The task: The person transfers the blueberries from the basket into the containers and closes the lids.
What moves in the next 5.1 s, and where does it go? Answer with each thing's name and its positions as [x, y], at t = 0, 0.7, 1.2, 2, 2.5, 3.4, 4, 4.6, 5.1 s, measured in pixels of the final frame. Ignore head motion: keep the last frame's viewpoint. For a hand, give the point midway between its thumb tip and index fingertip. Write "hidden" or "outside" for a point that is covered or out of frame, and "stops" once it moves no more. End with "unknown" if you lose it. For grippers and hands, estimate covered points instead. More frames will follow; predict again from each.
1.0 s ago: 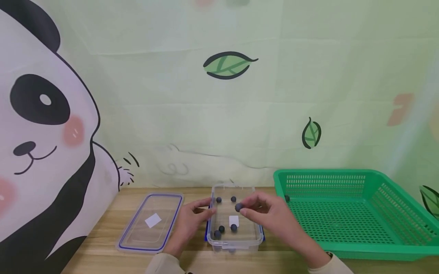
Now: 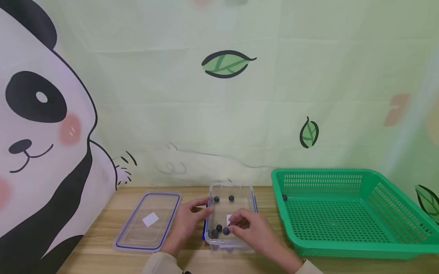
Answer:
blueberry: [285, 197] [285, 197] [285, 197] [285, 197] [285, 197] [286, 197] [287, 201] [286, 186] [280, 166]
right hand: [225, 219] [227, 212] [254, 185] [285, 164] [281, 177] [278, 195] [279, 197] [278, 183] [274, 166]

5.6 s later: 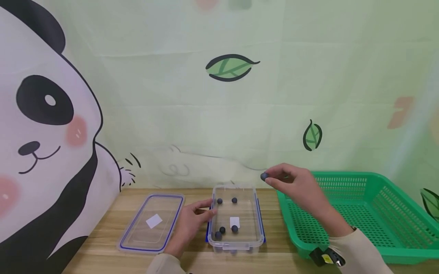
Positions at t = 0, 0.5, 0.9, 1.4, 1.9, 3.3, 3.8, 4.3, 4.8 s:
blueberry: [264, 176] [239, 204] [231, 220] [228, 237] hidden hidden hidden hidden hidden
left hand: [213, 200] [213, 200] [213, 200] [214, 200] [210, 198] [139, 196] [137, 206] [138, 212] [135, 205]
right hand: [260, 175] [236, 200] [227, 215] [227, 220] [226, 220] [173, 206] [175, 214] [174, 217] [173, 207]

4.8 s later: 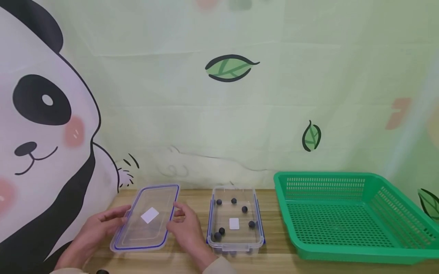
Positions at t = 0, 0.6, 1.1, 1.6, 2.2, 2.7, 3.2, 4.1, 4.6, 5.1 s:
clear plastic lid with blue seal: [149, 217] [166, 201] [195, 194] [221, 188] [229, 185] [233, 175] [231, 187] [231, 208] [229, 213] [220, 212]
clear plastic container with blue latches: [235, 221] [235, 221] [235, 221] [235, 221] [235, 221] [235, 221] [235, 221] [235, 221] [229, 222] [221, 222]
left hand: [135, 206] [149, 190] [173, 185] [195, 180] [202, 179] [205, 178] [205, 179] [209, 199] [208, 202] [200, 202]
right hand: [172, 208] [190, 191] [218, 184] [242, 180] [250, 175] [253, 172] [251, 177] [249, 194] [245, 200] [238, 199]

